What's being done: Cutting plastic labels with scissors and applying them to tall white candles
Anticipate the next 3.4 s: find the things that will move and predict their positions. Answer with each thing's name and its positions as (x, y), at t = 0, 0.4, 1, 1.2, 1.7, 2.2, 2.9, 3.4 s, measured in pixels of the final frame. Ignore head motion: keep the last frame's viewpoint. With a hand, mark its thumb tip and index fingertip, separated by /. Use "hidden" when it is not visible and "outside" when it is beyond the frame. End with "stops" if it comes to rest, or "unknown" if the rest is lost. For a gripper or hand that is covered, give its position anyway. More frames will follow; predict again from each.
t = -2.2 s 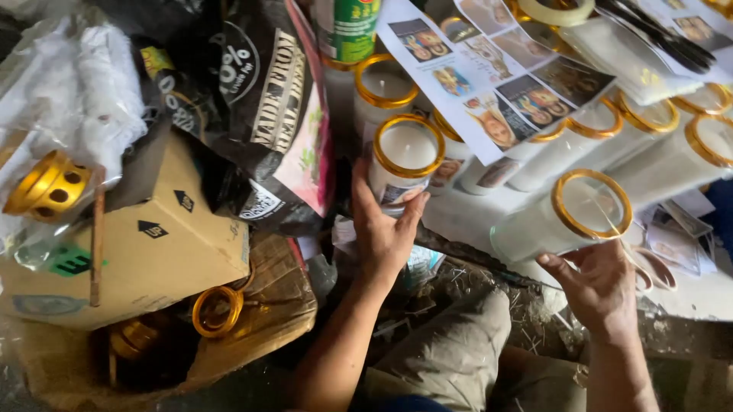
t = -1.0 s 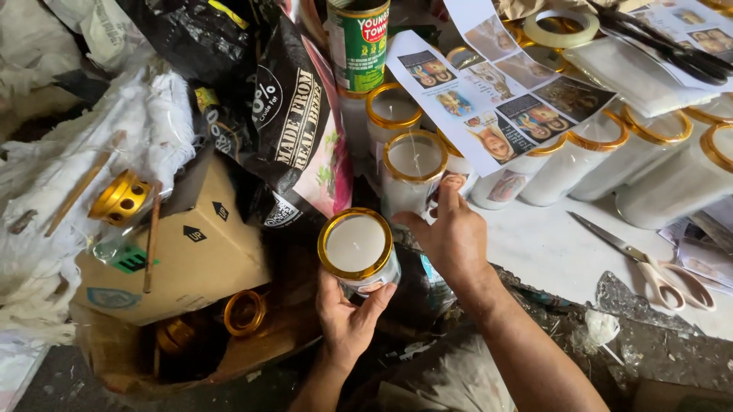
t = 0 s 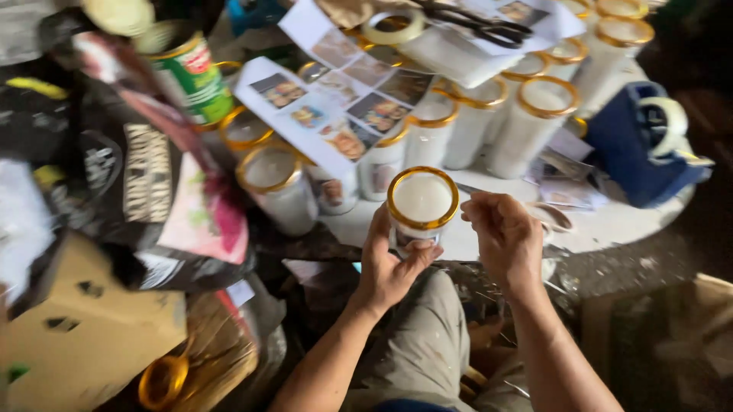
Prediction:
white gold-rimmed candle with portrait label: (420, 212) (463, 197) (476, 195) (492, 200) (491, 200) (480, 191) (466, 189) (465, 191)
left hand: (436, 247)/(400, 196) (476, 238)/(425, 160) (498, 225)/(455, 156) (514, 234)/(472, 161) (511, 230)/(471, 162) (504, 223)/(456, 153) (497, 228)/(443, 146) (475, 225)/(430, 157)
right hand: (471, 205)/(468, 200) (508, 170)/(499, 165) (502, 218)/(491, 162) (514, 225)/(498, 168) (507, 226)/(492, 164) (499, 219)/(487, 161) (548, 180)/(544, 166) (495, 155)/(482, 154)

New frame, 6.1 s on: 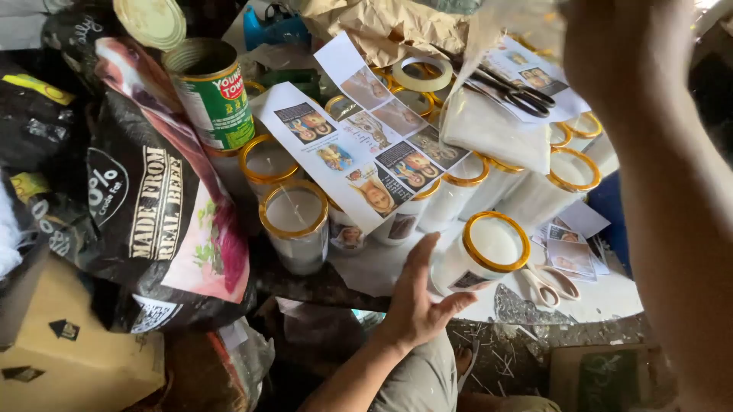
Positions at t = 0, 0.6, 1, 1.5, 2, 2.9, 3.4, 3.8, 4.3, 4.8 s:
white-handled scissors: (536, 277) (536, 277) (536, 277) (536, 277) (533, 271) (536, 407) outside outside outside outside
clear plastic sleeve: hidden (506, 347) (509, 359) (489, 369) (467, 340) (444, 369) (466, 380) (461, 380) (457, 384) (453, 378)
left hand: (473, 302)/(440, 240) (489, 313)/(483, 270) (496, 392)/(523, 360) (480, 342)/(483, 339) (437, 325)/(439, 324) (443, 310)/(441, 319) (471, 325)/(470, 335) (465, 329)/(466, 328) stops

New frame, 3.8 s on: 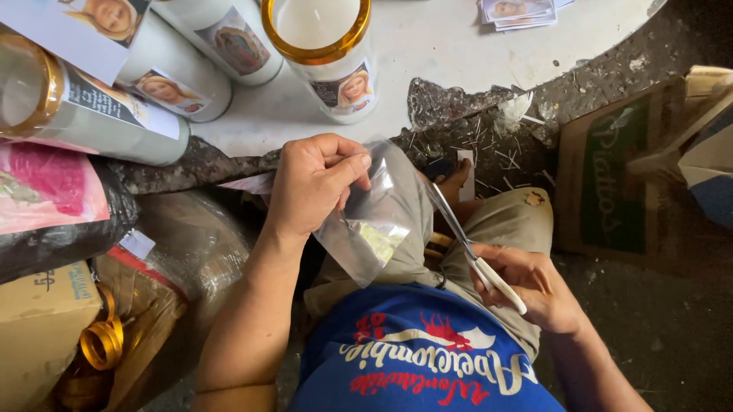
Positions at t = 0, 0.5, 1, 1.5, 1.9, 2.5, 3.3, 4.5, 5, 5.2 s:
white-handled scissors: (472, 254) (465, 251) (463, 251) (461, 246) (459, 243) (452, 237) (448, 235) (465, 219) (481, 227) (490, 205)
clear plastic sleeve: (372, 217) (370, 223) (365, 218) (368, 222) (372, 226) (372, 239) (372, 238) (385, 239) (390, 251) (391, 248)
left hand: (364, 160)/(369, 159) (364, 165)/(370, 162) (362, 165)/(368, 162) (365, 169)/(370, 166) (370, 176)/(377, 173) (383, 172)/(393, 169) (391, 170)/(406, 183) (404, 174)/(417, 186) (429, 189)/(439, 195) (433, 187)/(445, 191)
right hand: (492, 296)/(468, 253) (484, 292)/(464, 248) (480, 291)/(463, 249) (482, 286)/(464, 245) (479, 282)/(463, 241) (475, 281)/(459, 238) (477, 270)/(458, 232) (484, 260)/(467, 218) (493, 264)/(484, 210) (500, 248)/(493, 199)

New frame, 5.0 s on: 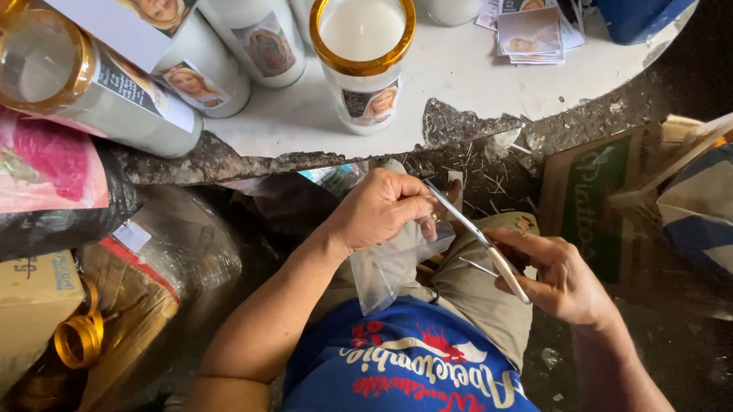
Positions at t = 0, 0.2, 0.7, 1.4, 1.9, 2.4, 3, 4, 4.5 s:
white-handled scissors: (487, 244) (495, 224) (577, 164) (538, 194) (510, 246) (514, 247) (594, 56) (571, 41) (571, 41)
clear plastic sleeve: (392, 261) (393, 259) (484, 207) (468, 203) (474, 179) (477, 205) (449, 216) (467, 222) outside
left hand: (434, 204)/(443, 211) (438, 203)/(449, 207) (396, 235)/(406, 225) (440, 196)/(438, 200) (475, 191)/(456, 201) (471, 224)/(468, 224) (424, 221)/(420, 223) (455, 239)/(449, 245) outside
right hand: (491, 281)/(485, 229) (496, 266)/(493, 219) (536, 205)/(576, 161) (510, 216)/(549, 184) (531, 279)/(471, 253) (536, 263)/(484, 253) (593, 98)/(610, 72) (461, 232)/(464, 221) outside

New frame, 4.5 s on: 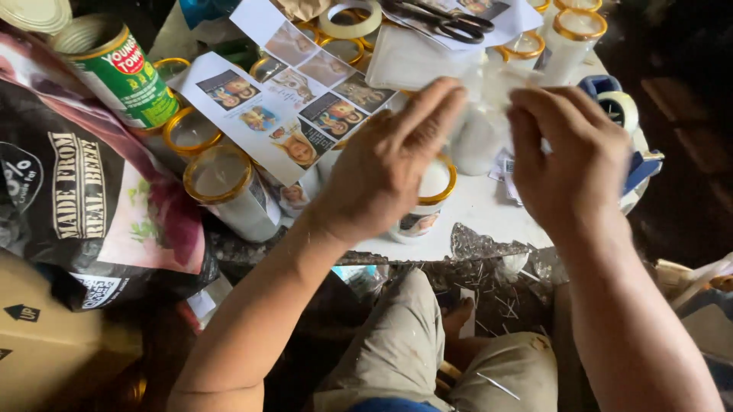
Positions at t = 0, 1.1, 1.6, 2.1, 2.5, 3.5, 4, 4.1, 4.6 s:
white gold-rimmed candle with portrait label: (424, 203) (424, 203) (436, 195) (444, 197) (440, 197) (456, 231) (479, 257) (484, 266) (444, 288)
clear plastic sleeve: (493, 97) (506, 138) (476, 211) (496, 170) (493, 169) (465, 159) (528, 186) (517, 207) (447, 300)
left hand: (420, 135)/(457, 100) (427, 251)/(432, 225) (441, 220)/(403, 164) (412, 170)/(420, 156) (415, 166)/(412, 159) (463, 221)/(447, 160) (504, 292)/(491, 213) (504, 316)/(486, 237) (471, 311)/(460, 270)
right hand: (513, 108)/(510, 105) (458, 181)/(462, 184) (469, 205)/(463, 178) (478, 199)/(484, 180) (485, 191)/(481, 188) (472, 296)/(471, 244) (453, 311)/(505, 250) (505, 326)/(494, 257) (459, 346)/(467, 298)

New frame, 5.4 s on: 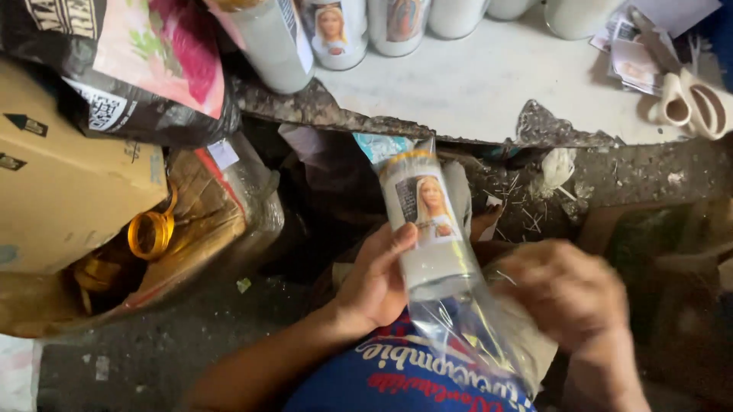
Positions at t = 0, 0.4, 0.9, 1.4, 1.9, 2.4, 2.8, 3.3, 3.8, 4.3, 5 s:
white gold-rimmed candle with portrait label: (427, 225) (434, 244) (458, 241) (446, 272) (435, 302) (431, 256) (423, 262) (447, 272) (449, 260) (463, 256) (458, 252)
clear plastic sleeve: (447, 280) (438, 248) (465, 237) (466, 273) (467, 309) (466, 250) (466, 254) (490, 256) (484, 246) (488, 240) (460, 244)
left hand: (413, 229)/(435, 211) (414, 228)/(415, 232) (459, 232)/(459, 232) (459, 241)/(466, 234) (438, 288)/(491, 299) (473, 259)/(444, 251) (460, 265)/(464, 254) (483, 269)/(484, 249) (482, 276)/(487, 229) (482, 268)/(497, 224) (457, 285)/(465, 249)
right hand: (535, 286)/(527, 274) (448, 252)/(455, 253) (449, 256)/(456, 207) (445, 249)/(456, 255) (507, 317)/(488, 304) (486, 243)/(482, 239) (481, 253)/(475, 251) (503, 254)/(496, 250) (493, 239)/(493, 236) (491, 232)/(490, 230) (471, 214)/(467, 204)

